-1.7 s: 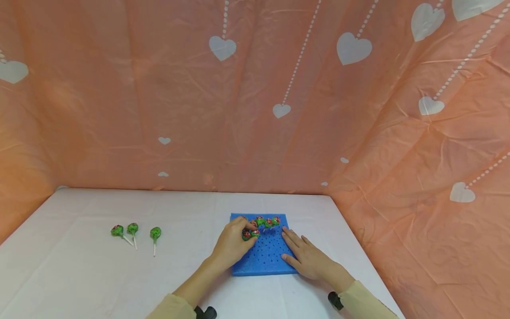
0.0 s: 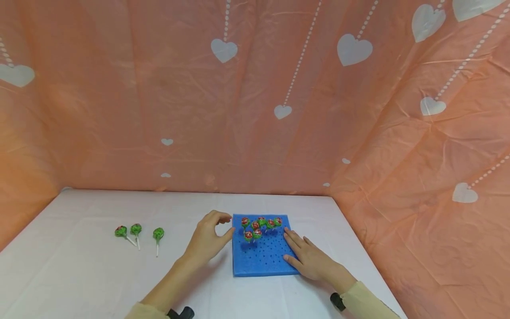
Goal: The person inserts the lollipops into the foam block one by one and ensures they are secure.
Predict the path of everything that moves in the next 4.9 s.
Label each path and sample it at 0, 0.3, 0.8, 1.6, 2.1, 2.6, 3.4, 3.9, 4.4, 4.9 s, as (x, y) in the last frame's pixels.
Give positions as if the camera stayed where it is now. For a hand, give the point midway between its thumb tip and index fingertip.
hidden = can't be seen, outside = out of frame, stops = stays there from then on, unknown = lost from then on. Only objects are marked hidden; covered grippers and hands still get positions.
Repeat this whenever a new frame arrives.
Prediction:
green and red lollipop: (159, 235) (159, 235) (158, 234) (158, 233) (157, 234) (157, 233) (176, 223) (195, 223) (212, 224) (231, 227)
left hand: (229, 225) (210, 222) (178, 222) (158, 231) (157, 233) (157, 233) (174, 223) (193, 224) (210, 225) (229, 227)

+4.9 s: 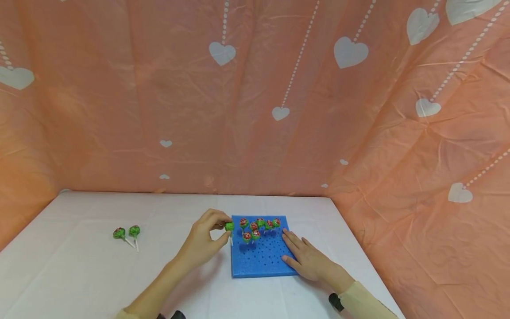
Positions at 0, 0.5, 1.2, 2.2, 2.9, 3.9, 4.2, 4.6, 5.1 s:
green and red lollipop: (229, 228) (249, 228) (264, 229) (264, 234) stops
left hand: (228, 228) (247, 230) (263, 229) (263, 234) (263, 236) (260, 229) (247, 222) (221, 215) (191, 211)

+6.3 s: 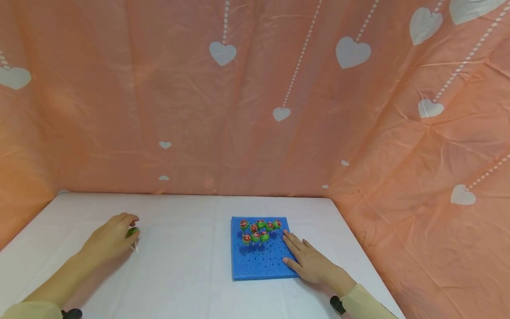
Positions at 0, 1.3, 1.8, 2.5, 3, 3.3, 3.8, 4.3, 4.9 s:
green and red lollipop: (134, 233) (137, 231) (140, 227) (159, 225) (179, 230) (192, 233) (210, 234) (230, 236) (255, 238)
left hand: (136, 227) (135, 229) (141, 227) (157, 225) (176, 230) (188, 233) (207, 235) (228, 237) (251, 239)

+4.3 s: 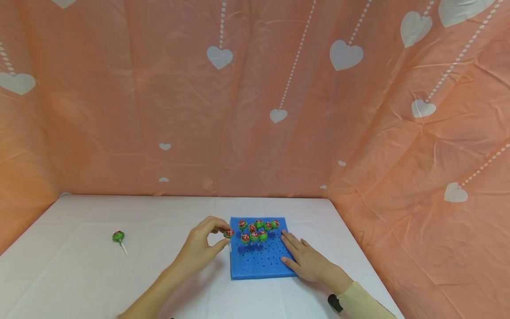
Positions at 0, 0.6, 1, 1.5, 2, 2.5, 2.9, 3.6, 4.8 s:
green and red lollipop: (228, 234) (252, 236) (263, 234) (270, 232) stops
left hand: (226, 236) (249, 238) (262, 235) (269, 233) stops

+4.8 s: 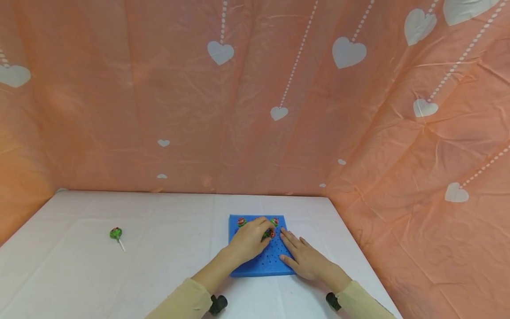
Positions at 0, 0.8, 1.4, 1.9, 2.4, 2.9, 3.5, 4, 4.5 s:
left hand: (271, 235) (250, 222) (213, 220) (178, 224) (139, 228) (118, 226) stops

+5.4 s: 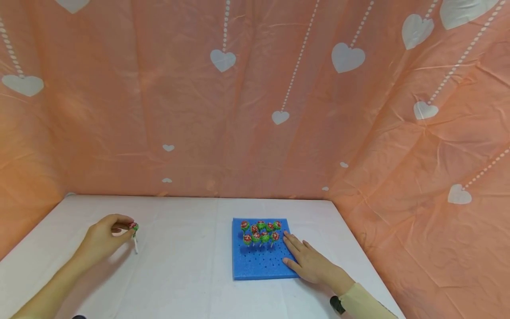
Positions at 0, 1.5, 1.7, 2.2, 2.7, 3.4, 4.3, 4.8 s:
green and red lollipop: (134, 229) (193, 220) (202, 219) (222, 216) (241, 215) (268, 217) (285, 225) (283, 230)
left hand: (131, 227) (191, 220) (199, 219) (219, 216) (240, 216) (267, 218) (283, 226) (282, 232)

